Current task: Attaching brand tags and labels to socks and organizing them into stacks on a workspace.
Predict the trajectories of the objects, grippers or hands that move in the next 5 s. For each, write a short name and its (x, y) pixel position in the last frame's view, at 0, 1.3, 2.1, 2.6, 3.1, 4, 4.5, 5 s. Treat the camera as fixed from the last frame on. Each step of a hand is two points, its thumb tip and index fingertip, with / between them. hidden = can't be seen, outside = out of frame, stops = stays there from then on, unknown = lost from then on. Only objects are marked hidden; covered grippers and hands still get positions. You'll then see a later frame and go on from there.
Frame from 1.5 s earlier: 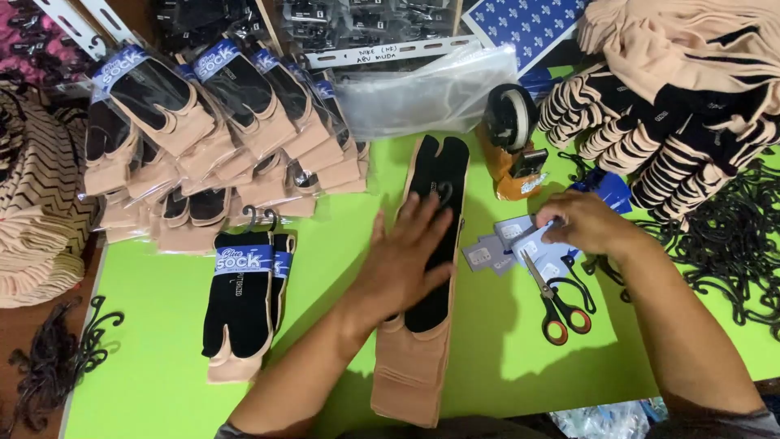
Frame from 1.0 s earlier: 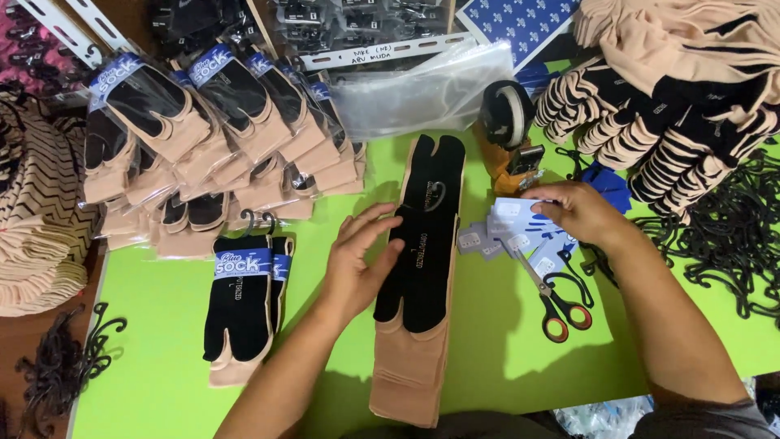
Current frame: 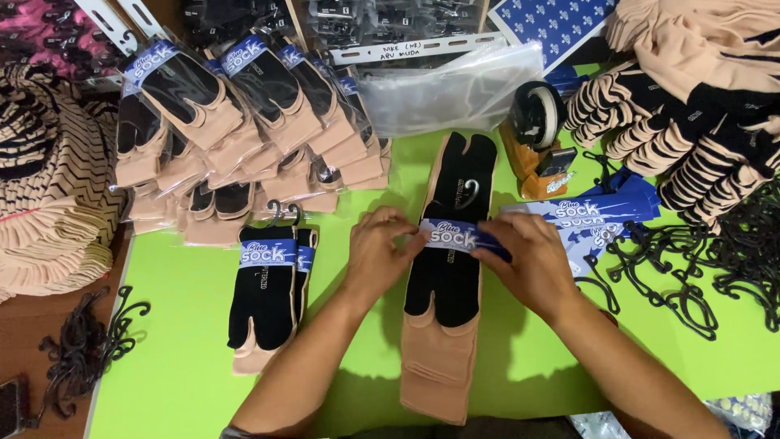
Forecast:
black and beige split-toe sock pair: (444, 280) (453, 240) (452, 240) (453, 240) (451, 240) (445, 242) (255, 297) (253, 295)
black and beige split-toe sock pair: hidden (436, 369) (436, 369) (436, 369) (436, 369) (436, 369) (436, 369) (447, 268)
blue paper sock label: (455, 238) (449, 273) (458, 278) (455, 278) (450, 281) (442, 267) (258, 246) (257, 246)
black plastic hanger hook: (468, 194) (460, 327) (462, 329) (464, 328) (464, 329) (477, 316) (272, 205) (268, 203)
left hand: (423, 234)/(420, 233) (432, 290)/(441, 275) (443, 291)/(453, 277) (445, 292)/(454, 270) (445, 294)/(455, 272) (364, 234)/(430, 251) (250, 280)/(247, 264) (428, 260)/(369, 185)
right hand: (476, 252)/(478, 226) (477, 269)/(460, 273) (555, 148)/(567, 140) (556, 189)/(551, 188) (472, 267)/(459, 268) (494, 293)/(464, 270) (474, 140)/(475, 118) (455, 145)/(467, 128)

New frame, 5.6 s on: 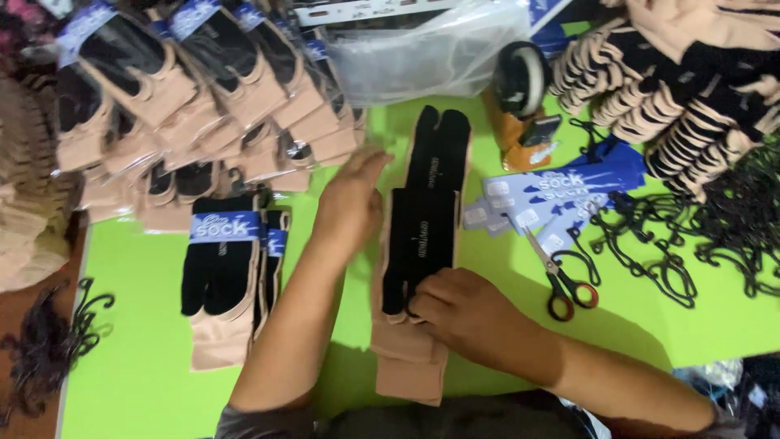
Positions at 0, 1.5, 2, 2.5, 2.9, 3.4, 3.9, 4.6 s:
blue paper sock label: hidden hidden hidden hidden hidden (527, 191) (541, 194) (428, 216)
black plastic hanger hook: (578, 261) (485, 281) (525, 186) (531, 169) (421, 213) (438, 173) stops
left hand: (363, 199)/(389, 156) (385, 267)/(382, 246) (430, 214)/(417, 216) (441, 225)/(415, 236) (444, 227)/(430, 230) (406, 191)/(411, 190) (440, 230)/(436, 193) (370, 213)/(388, 211)
right hand: (413, 312)/(421, 317) (492, 277)/(489, 272) (543, 201)/(536, 186) (536, 179)/(533, 183) (436, 215)/(423, 219) (531, 203)/(525, 178) (536, 194)/(534, 187) (474, 222)/(464, 208)

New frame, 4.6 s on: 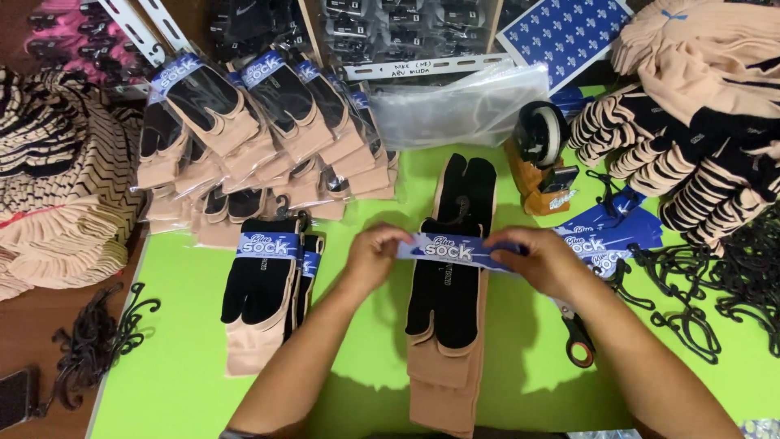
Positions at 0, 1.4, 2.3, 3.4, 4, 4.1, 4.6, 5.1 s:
black and beige split-toe sock pair: (445, 299) (453, 250) (447, 249) (447, 251) (396, 272) (400, 278) (227, 292) (246, 292)
black and beige split-toe sock pair: hidden (442, 382) (442, 382) (442, 382) (442, 382) (442, 382) (421, 291) (434, 235)
blue paper sock label: (451, 250) (452, 291) (455, 287) (453, 289) (341, 258) (323, 253) (236, 229) (249, 243)
black plastic hanger hook: (462, 209) (467, 334) (461, 335) (464, 335) (401, 273) (410, 283) hidden hidden
left hand: (397, 244)/(414, 243) (440, 311)/(446, 294) (443, 300)/(449, 282) (450, 303)/(458, 276) (393, 284)/(379, 240) (393, 283)/(387, 250) (216, 233)/(203, 227) (418, 336)/(421, 280)
right hand: (493, 259)/(485, 246) (509, 288)/(493, 290) (495, 235)/(488, 236) (476, 277)/(474, 227) (409, 265)/(403, 248) (414, 280)/(399, 255) (466, 248)/(470, 230) (484, 168)/(476, 164)

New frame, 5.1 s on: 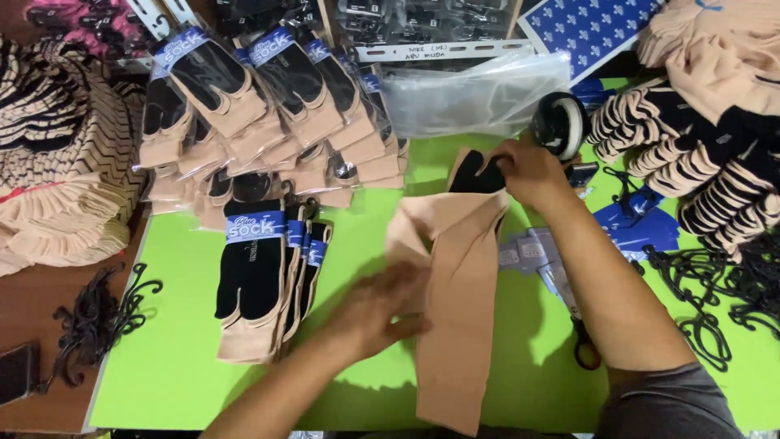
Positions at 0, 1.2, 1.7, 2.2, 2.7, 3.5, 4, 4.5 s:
black and beige split-toe sock pair: (445, 226) (463, 268) (456, 302) (455, 308) (462, 305) (476, 252) (462, 304) (461, 310)
left hand: (426, 328)/(431, 272) (439, 314)/(441, 300) (451, 228)/(464, 222) (492, 266)/(499, 233) (442, 232)/(453, 216) (509, 293)/(513, 265) (439, 230)/(455, 219) (484, 270)/(483, 230)
right hand: (500, 158)/(491, 154) (534, 146)/(506, 127) (455, 345)/(452, 336) (445, 378)/(442, 365) (534, 330)/(520, 314) (530, 104)/(514, 103) (467, 356)/(460, 343) (497, 247)/(489, 240)

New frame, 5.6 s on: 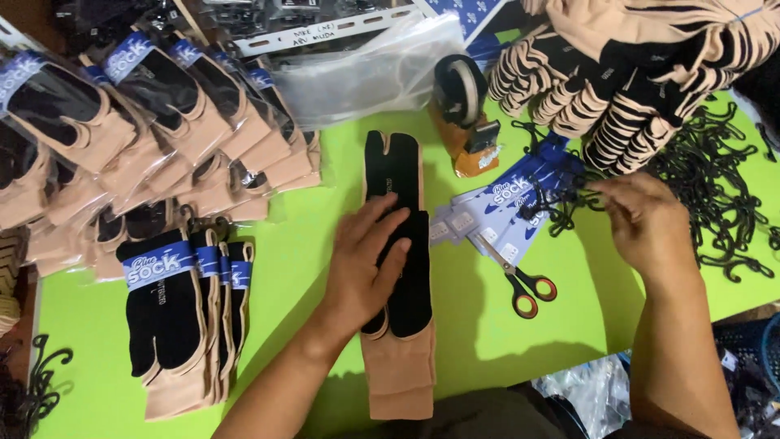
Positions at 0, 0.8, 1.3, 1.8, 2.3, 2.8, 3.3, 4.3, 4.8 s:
black and beige split-toe sock pair: (400, 296) (396, 296) (396, 300) (395, 287) (392, 289) (392, 289) (394, 289) (386, 232) (380, 231)
blue paper sock label: hidden hidden hidden (469, 214) (460, 225) (390, 234) (396, 233) (387, 270) (389, 272)
black plastic hanger hook: (587, 195) (425, 159) (375, 226) (406, 189) (395, 189) (395, 189) (405, 189) (405, 325) (401, 325)
left hand: (404, 242)/(404, 212) (384, 223)/(366, 203) (414, 238)/(398, 234) (377, 212)/(379, 209) (406, 268)/(381, 226) (343, 244)/(357, 233) (378, 241)/(363, 232) (383, 289)/(389, 269) (377, 286)/(385, 261)
right hand: (607, 199)/(590, 186) (426, 177)/(425, 171) (397, 226)/(381, 226) (475, 221)/(457, 198) (473, 215)/(460, 214) (435, 229)/(422, 225) (417, 245)/(421, 206) (440, 256)/(418, 260) (411, 292)/(407, 269)

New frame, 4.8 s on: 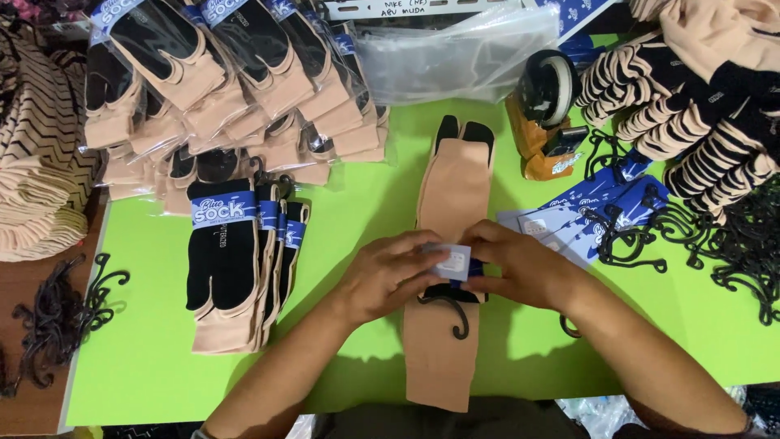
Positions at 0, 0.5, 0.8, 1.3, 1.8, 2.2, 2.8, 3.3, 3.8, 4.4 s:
black and beige split-toe sock pair: (451, 219) (452, 219) (450, 223) (452, 223) (448, 224) (400, 232) (219, 262) stops
black and beige split-toe sock pair: (440, 360) (440, 360) (440, 360) (440, 360) (440, 360) (440, 360) (449, 256) (448, 284) (441, 303) (442, 302)
blue paper sock label: (451, 262) (450, 263) (450, 267) (452, 267) (449, 269) (395, 222) (223, 202) stops
left hand: (436, 274)/(451, 250) (440, 277)/(454, 261) (440, 285)/(448, 263) (444, 283)/(451, 256) (445, 278)/(454, 255) (359, 249)/(344, 230) (321, 243)/(282, 194) (433, 219)/(448, 212) (472, 274)/(481, 233) (446, 229)/(433, 203)
right hand: (463, 286)/(462, 262) (458, 286)/(453, 254) (562, 120)/(569, 125) (564, 170)/(563, 171) (486, 263)/(485, 235) (464, 183)/(456, 157) (482, 119)/(479, 116) (450, 341)/(446, 343) (601, 273)/(584, 263) (550, 262)/(537, 244)

